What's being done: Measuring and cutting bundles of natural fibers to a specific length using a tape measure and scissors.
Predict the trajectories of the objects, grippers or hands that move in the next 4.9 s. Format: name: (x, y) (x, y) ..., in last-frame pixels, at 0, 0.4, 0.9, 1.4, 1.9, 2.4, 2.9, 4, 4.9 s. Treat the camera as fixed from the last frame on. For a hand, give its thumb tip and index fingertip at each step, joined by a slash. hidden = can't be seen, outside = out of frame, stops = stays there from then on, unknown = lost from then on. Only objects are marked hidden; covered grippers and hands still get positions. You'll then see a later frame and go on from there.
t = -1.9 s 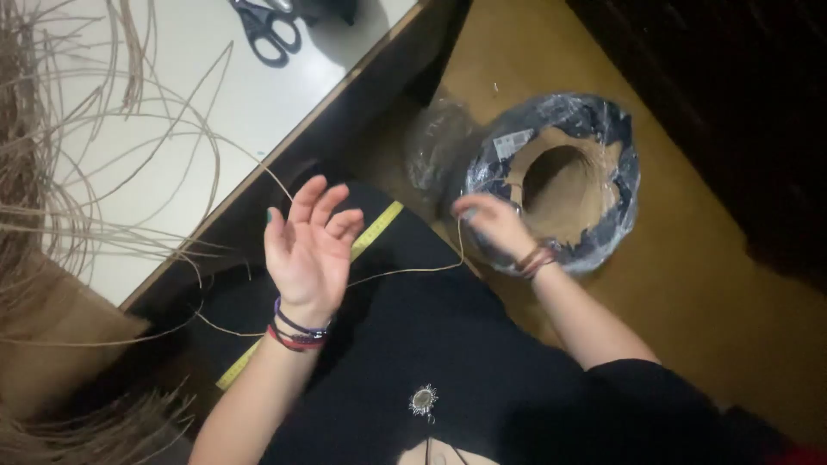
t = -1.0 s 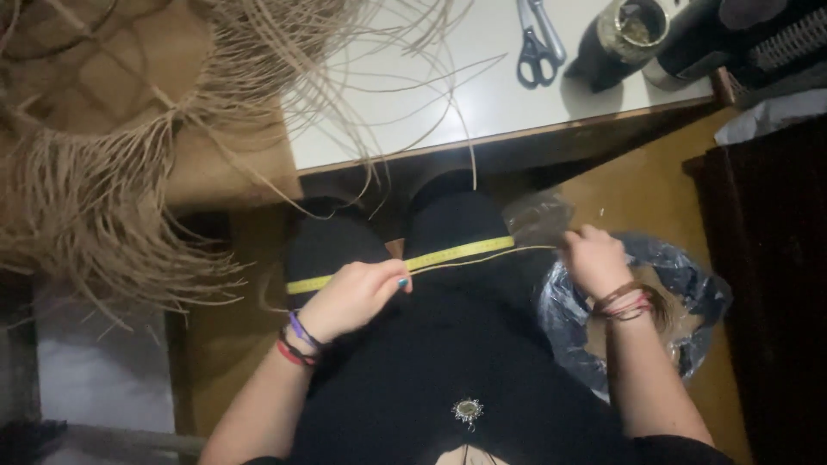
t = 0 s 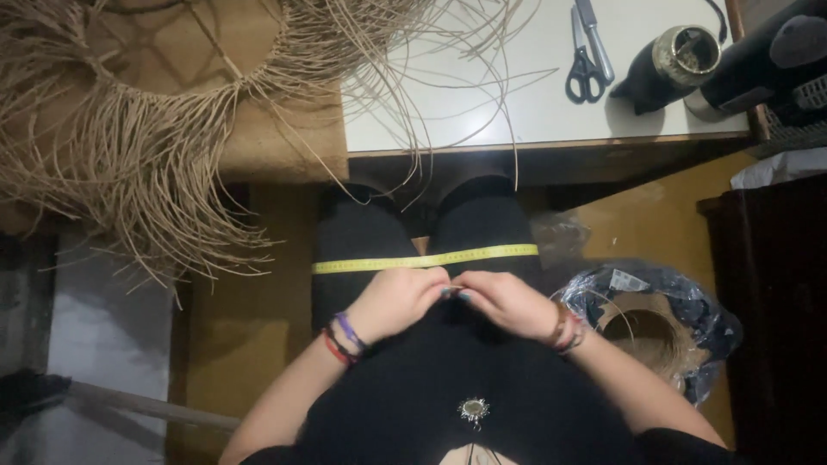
yellow tape measure: (426, 261) (422, 262) (484, 300) (473, 297) (471, 280) (455, 262) (449, 260) (426, 265) (459, 279)
tan fiber strands: (454, 287) (480, 231) (445, 257) (441, 252) (486, 245) (451, 266) (444, 256) (426, 258) (461, 274)
left hand: (444, 286)/(449, 285) (359, 267)/(359, 264) (477, 304)/(481, 297) (465, 301)/(471, 300) (425, 275)/(431, 270) (444, 270)/(451, 255) (399, 236)/(410, 230) (351, 259)/(358, 258) (408, 275)/(410, 274)
right hand: (460, 290)/(454, 296) (503, 260)/(488, 259) (486, 274)/(470, 276) (482, 277)/(467, 277) (516, 261)/(505, 267) (479, 283)/(473, 287) (484, 272)/(471, 255) (505, 264)/(494, 264) (520, 276)/(512, 279)

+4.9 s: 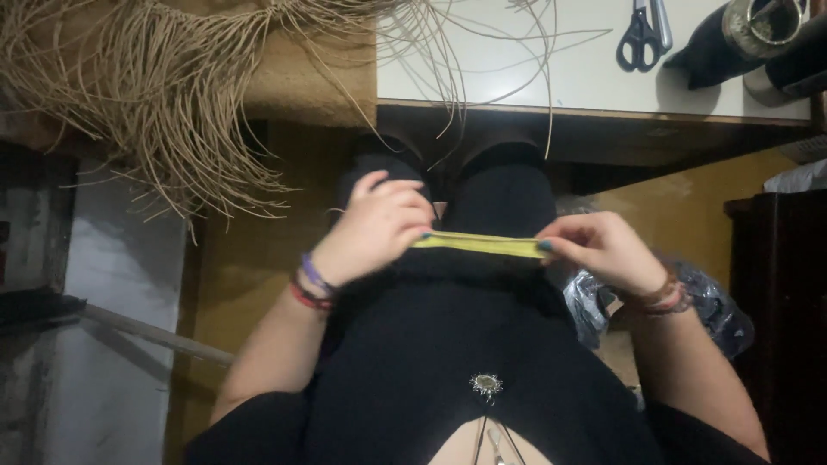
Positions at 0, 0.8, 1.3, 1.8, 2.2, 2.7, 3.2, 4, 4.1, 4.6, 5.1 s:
yellow tape measure: (476, 243) (394, 247) (484, 242) (385, 240) (384, 243) (487, 244) (475, 244) (419, 244) (422, 249) (540, 271) (542, 267)
tan fiber strands: (481, 235) (514, 239) (495, 232) (503, 248) (504, 244) (503, 234) (490, 233) (552, 262) (559, 264) (568, 261) (565, 258)
left hand: (426, 231)/(427, 230) (505, 243)/(512, 243) (423, 224)/(425, 230) (494, 256)/(496, 244) (491, 247)/(491, 251) (443, 228)/(441, 239) (392, 218)/(393, 221) (542, 268)/(541, 260) (550, 265)/(551, 267) (537, 258)/(534, 266) (538, 255)/(533, 264)
right hand: (542, 243)/(533, 245) (522, 245)/(517, 248) (574, 247)/(561, 243) (508, 251)/(505, 251) (512, 249)/(506, 246) (566, 241)/(557, 236) (585, 251)/(580, 245) (565, 265)/(558, 261) (570, 265)/(561, 261) (601, 270)/(588, 265) (592, 265)/(583, 259)

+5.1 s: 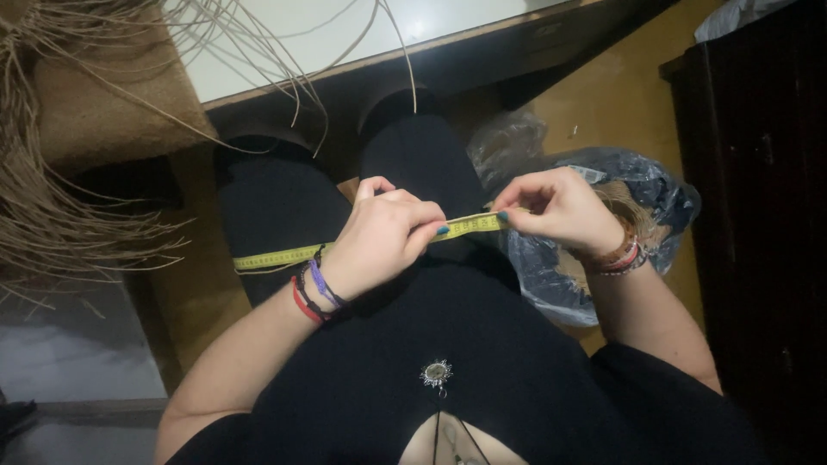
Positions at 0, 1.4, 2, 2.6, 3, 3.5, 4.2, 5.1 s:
black-handled scissors: outside outside outside (499, 3) (437, 188) (408, 182) (452, 116) outside
yellow tape measure: (459, 227) (329, 221) stops
tan fiber strands: (470, 217) (481, 191) (407, 92) (372, 78) (369, 103) (395, 157) (371, 146) (365, 136)
left hand: (439, 225)/(440, 234) (472, 198)/(469, 209) (374, 103)/(379, 127) (341, 86)/(353, 109) (340, 114)/(354, 131) (377, 164)/(384, 181) (370, 157)/(382, 179) (360, 137)/(371, 146)
right hand: (500, 215)/(490, 211) (483, 196)/(489, 195) outside (505, 43)/(527, 20) (456, 241)/(441, 208) (406, 234)/(407, 199) (445, 131)/(461, 90) (424, 133)/(403, 147)

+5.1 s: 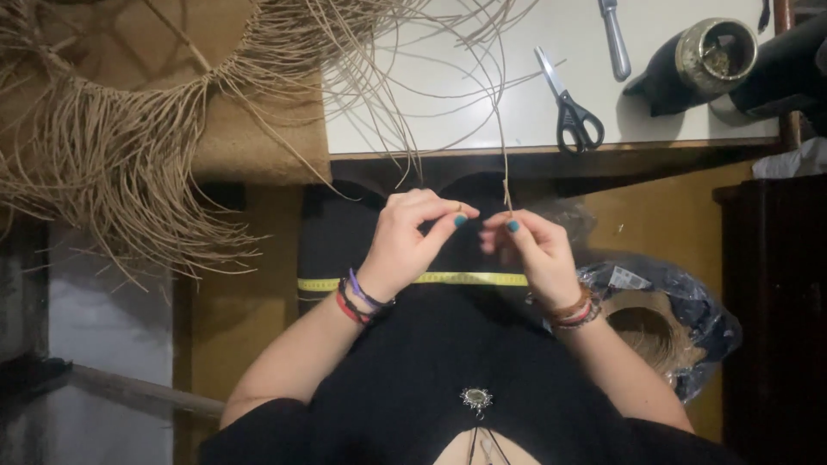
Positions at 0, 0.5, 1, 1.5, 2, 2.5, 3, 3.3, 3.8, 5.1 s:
tan fiber strands: (463, 211) (479, 236) (478, 239) (437, 219) (483, 279) (478, 235) (469, 264) (475, 251) (475, 262) (479, 252)
left hand: (465, 214)/(470, 223) (475, 221)/(487, 223) (481, 230)/(493, 226) (330, 171)/(347, 165) (481, 271)/(469, 255) (394, 229)/(392, 243) (471, 275)/(467, 256) (422, 252)/(419, 261) (468, 271)/(461, 243) (403, 253)/(417, 248)
right hand: (511, 219)/(487, 225) (485, 246)/(463, 251) (478, 246)/(483, 288) (543, 263)/(533, 271) (490, 283)/(485, 281) (560, 245)/(552, 240) (474, 266)/(481, 268) (525, 247)/(521, 253) (485, 261)/(490, 262) (548, 252)/(544, 253)

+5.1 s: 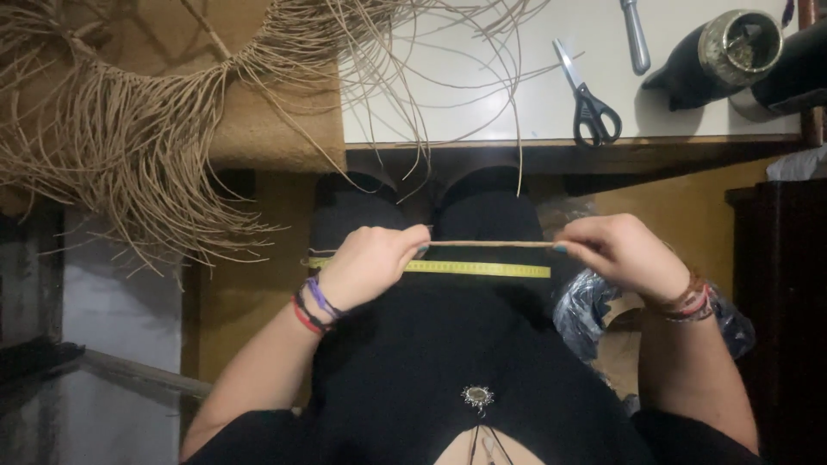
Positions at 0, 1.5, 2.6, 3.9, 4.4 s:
black-handled scissors: (587, 99) (564, 260) (569, 141) (580, 104) (580, 104)
tan fiber strands: (491, 244) (483, 209) (485, 250) (484, 207) (449, 210)
left hand: (415, 244)/(429, 239) (461, 217)/(461, 224) (470, 266)/(469, 275) (481, 214)/(491, 208) (402, 173)/(419, 174)
right hand: (561, 245)/(556, 247) (598, 299)/(555, 291) (561, 179)/(581, 134) (478, 225)/(469, 253) (502, 240)/(488, 241)

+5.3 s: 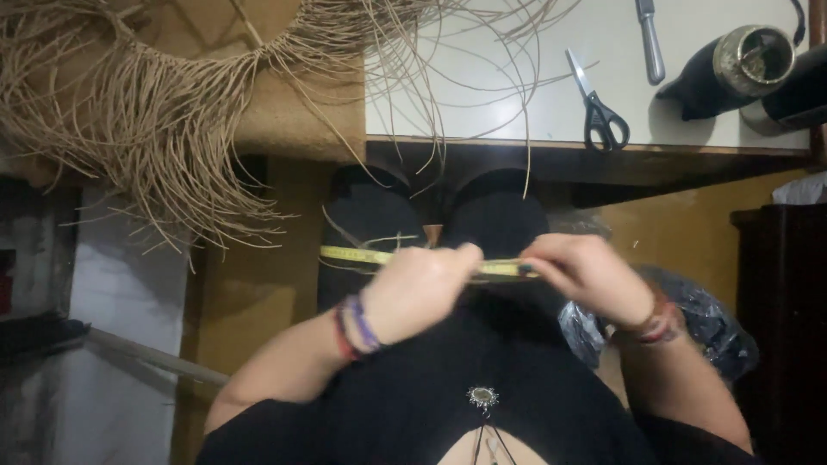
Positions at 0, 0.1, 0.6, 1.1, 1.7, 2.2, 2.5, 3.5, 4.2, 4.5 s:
black-handled scissors: (596, 107) (596, 107) (596, 107) (596, 107) (596, 107) (596, 107) (596, 107) (586, 229) (532, 250) (550, 241)
tan fiber strands: (501, 262) (494, 248) (502, 260) (482, 220) (505, 263) (492, 236) (530, 229) (479, 184) (511, 248) (508, 243)
left hand: (466, 269)/(465, 269) (404, 255)/(426, 238) (493, 277)/(503, 217) (347, 201)/(348, 207) (494, 265)/(485, 265) (407, 232)/(398, 237) (521, 236)/(522, 238) (458, 196)/(460, 216) (495, 257)/(492, 270) (496, 255)/(498, 276)
right hand: (526, 267)/(521, 267) (565, 257)/(556, 260) (514, 262)/(523, 269) (615, 242)/(610, 254) (510, 262)/(518, 268) (581, 254)/(579, 254) (535, 231)/(538, 234) (592, 270)/(571, 246) (522, 297)/(511, 272) (534, 277)/(533, 250)

